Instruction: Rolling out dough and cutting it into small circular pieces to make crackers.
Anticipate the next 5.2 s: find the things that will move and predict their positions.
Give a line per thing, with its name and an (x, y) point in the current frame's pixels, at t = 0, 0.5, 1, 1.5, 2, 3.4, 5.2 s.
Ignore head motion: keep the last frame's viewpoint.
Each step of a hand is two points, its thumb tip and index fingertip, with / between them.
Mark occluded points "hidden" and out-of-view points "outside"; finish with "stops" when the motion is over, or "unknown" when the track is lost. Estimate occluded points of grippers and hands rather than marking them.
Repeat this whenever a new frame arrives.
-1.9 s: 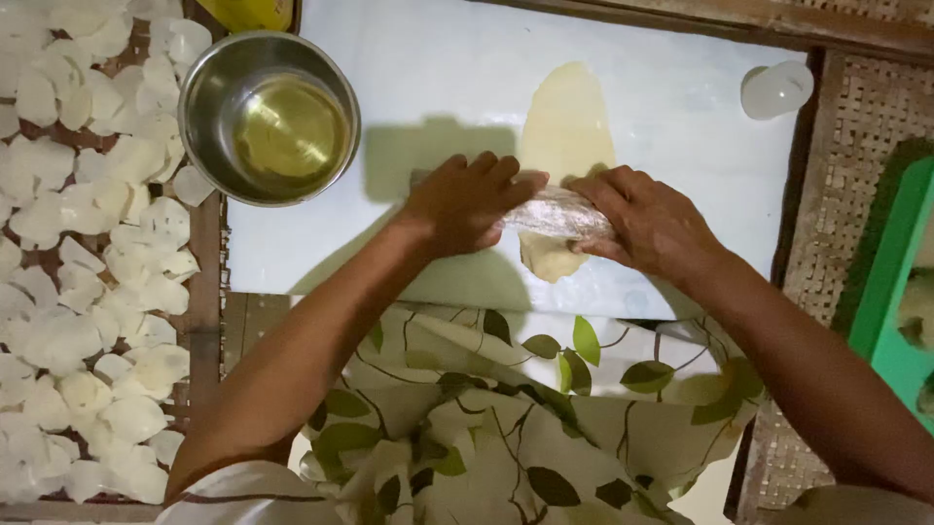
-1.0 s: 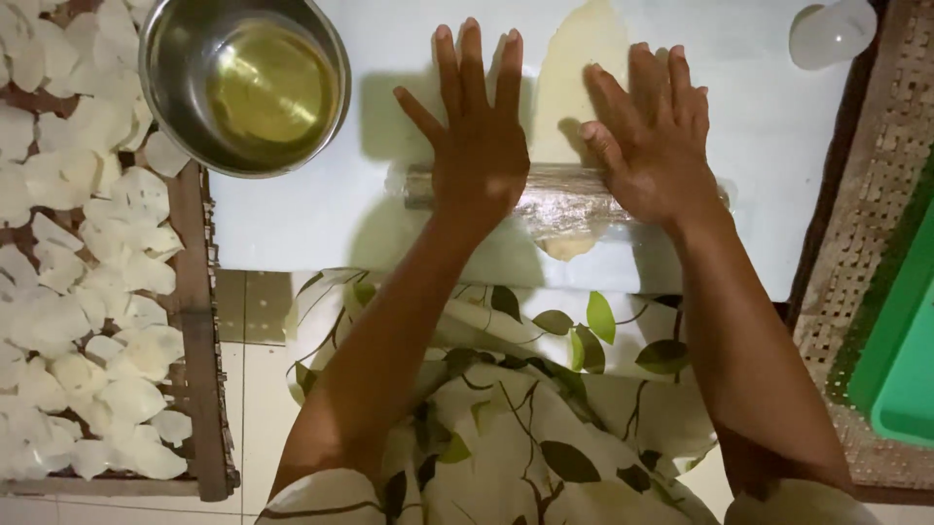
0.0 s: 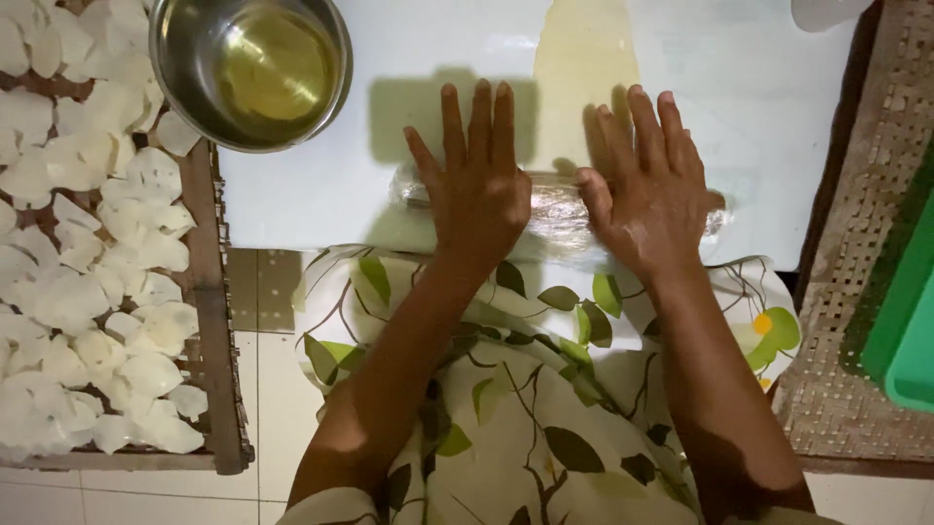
plastic-wrapped wooden rolling pin: (562, 200) (554, 193) (560, 158) (560, 122) (565, 166) (583, 28) outside
left hand: (508, 169)/(499, 92) (511, 175)/(497, 157) (528, 96)/(498, 110) (555, 9)/outside (501, 183)/(520, 148) outside outside
right hand: (583, 169)/(602, 107) (589, 198)/(621, 140) (640, 115)/(639, 136) (638, 31)/(649, 18) (613, 203)/(643, 134) outside unknown

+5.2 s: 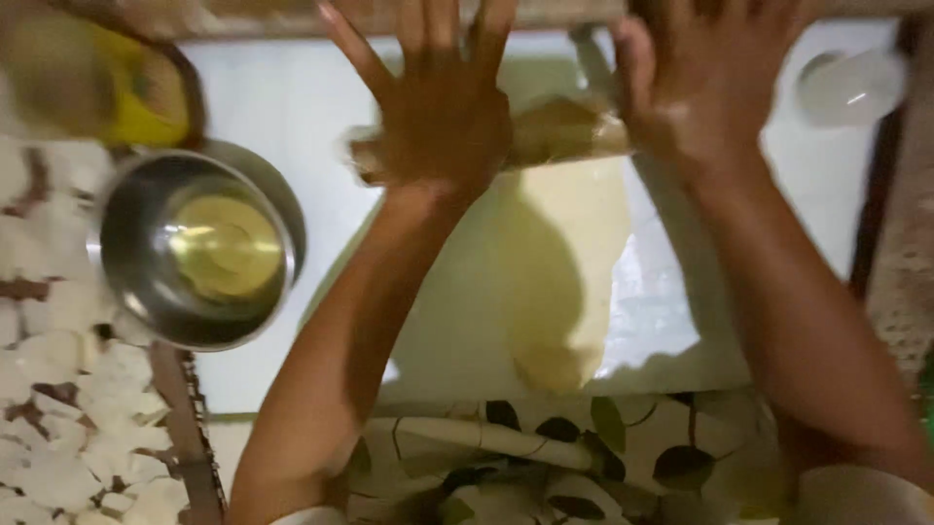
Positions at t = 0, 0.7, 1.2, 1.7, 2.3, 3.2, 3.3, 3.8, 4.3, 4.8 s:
plastic-wrapped wooden rolling pin: (543, 139) (577, 275) (536, 111) (533, 50) (539, 183) (550, 258) (539, 249) (527, 311) (539, 319) (536, 312)
left hand: (472, 82)/outside (546, 318)/(531, 273) (485, 66)/outside (490, 15)/outside (494, 176)/(498, 147) (491, 218)/(478, 221) (484, 193)/(475, 190) (503, 296)/(473, 251) (499, 253)/(477, 198) (494, 277)/(468, 225)

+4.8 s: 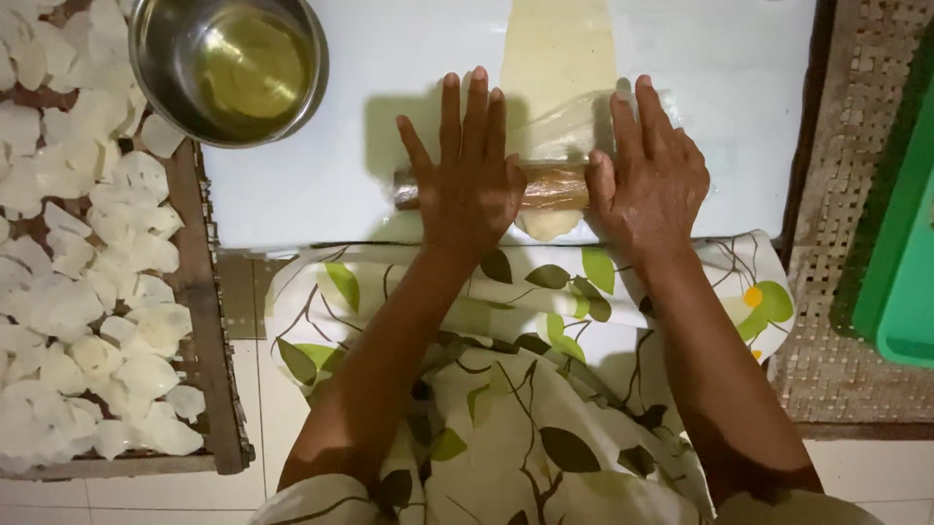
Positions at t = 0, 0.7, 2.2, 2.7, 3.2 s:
plastic-wrapped wooden rolling pin: (547, 187) (548, 188) (557, 131) (557, 73) (565, 22)
left hand: (510, 157)/(493, 88) (498, 196)/(513, 161) (520, 163)/(516, 120) (505, 52)/(488, 40) outside
right hand: (596, 149)/(620, 97) (575, 205)/(591, 157) (574, 169)/(594, 97) (616, 18)/(622, 36) outside

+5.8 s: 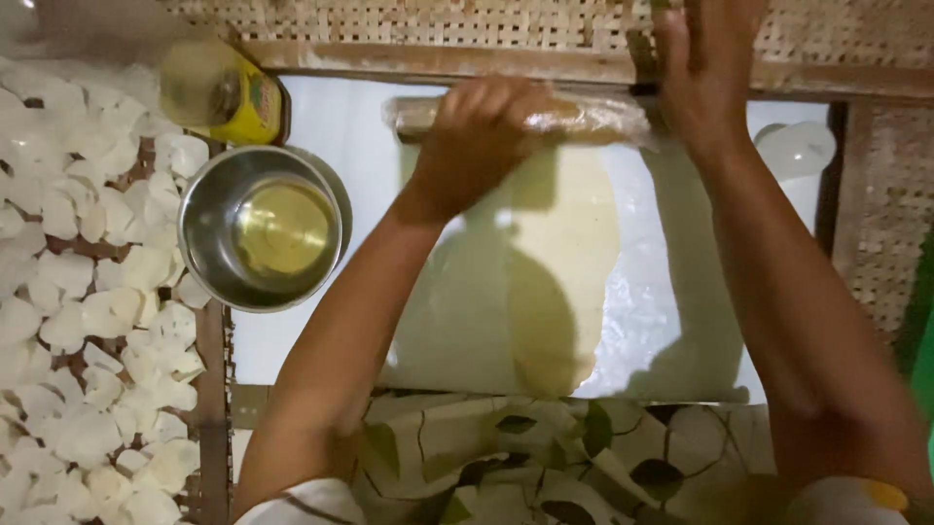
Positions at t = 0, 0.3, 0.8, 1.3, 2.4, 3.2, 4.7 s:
plastic-wrapped wooden rolling pin: (525, 120) (528, 122) (550, 143) (638, 237) (359, 237) (340, 242) (313, 266)
small translucent plastic cup: (797, 150) (797, 150) (797, 150) (797, 150) (797, 150) (770, 161) (532, 156)
left hand: (530, 143)/(544, 111) (516, 145)/(545, 99) (528, 128)/(548, 121) (614, 286)/(633, 264) (389, 335)/(341, 305) (389, 329)/(317, 287) (417, 261)/(425, 211)

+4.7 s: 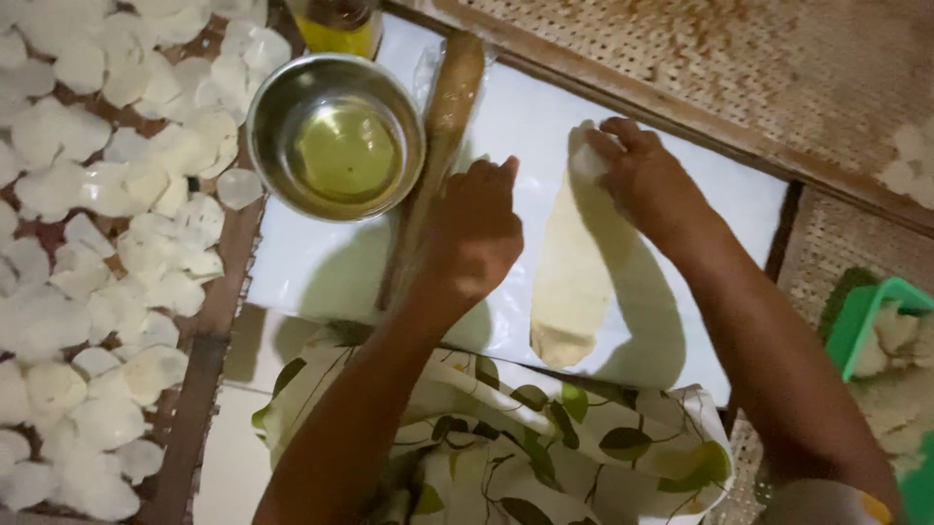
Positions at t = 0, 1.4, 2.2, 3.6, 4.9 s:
small translucent plastic cup: (591, 155) (727, 166) (635, 198) (660, 184) hidden
left hand: (498, 207)/(509, 167) (496, 227)/(516, 165) (498, 228)/(511, 175) (505, 259)/(526, 209) (517, 259)/(534, 216)
right hand: (606, 187)/(589, 138) (726, 191)/(741, 135) (646, 222)/(633, 176) (655, 207)/(665, 167) (659, 161)/(663, 156)

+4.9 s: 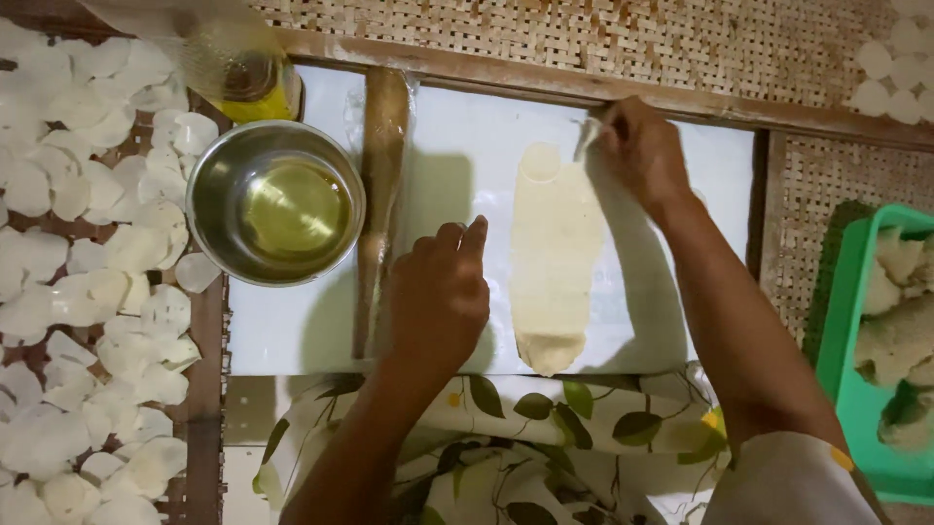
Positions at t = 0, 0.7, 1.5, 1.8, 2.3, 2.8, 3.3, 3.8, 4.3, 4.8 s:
small round dough cutout: (541, 162) (541, 162) (541, 162) (541, 162) (541, 162) (531, 170) (532, 172) (558, 155) (598, 129) (793, 53)
small ragged dough scrap: (588, 137) hidden hidden hidden hidden (660, 186) stops
left hand: (472, 271)/(479, 225) (481, 275)/(483, 228) (471, 272)/(477, 227) (466, 269)/(475, 225) (462, 269)/(474, 227) (464, 270)/(472, 228) (462, 265)/(471, 227) (473, 275)/(484, 229) (480, 283)/(496, 231) (464, 289)/(497, 228)
right hand: (605, 135)/(608, 130) (676, 196)/(673, 191) (648, 168)/(653, 169) (599, 153)/(593, 150) (573, 165)/(556, 169) (543, 180)/(555, 170) (556, 169)/(553, 168) (559, 168)/(563, 160) (604, 123)/(599, 118) (803, 49)/(792, 51)

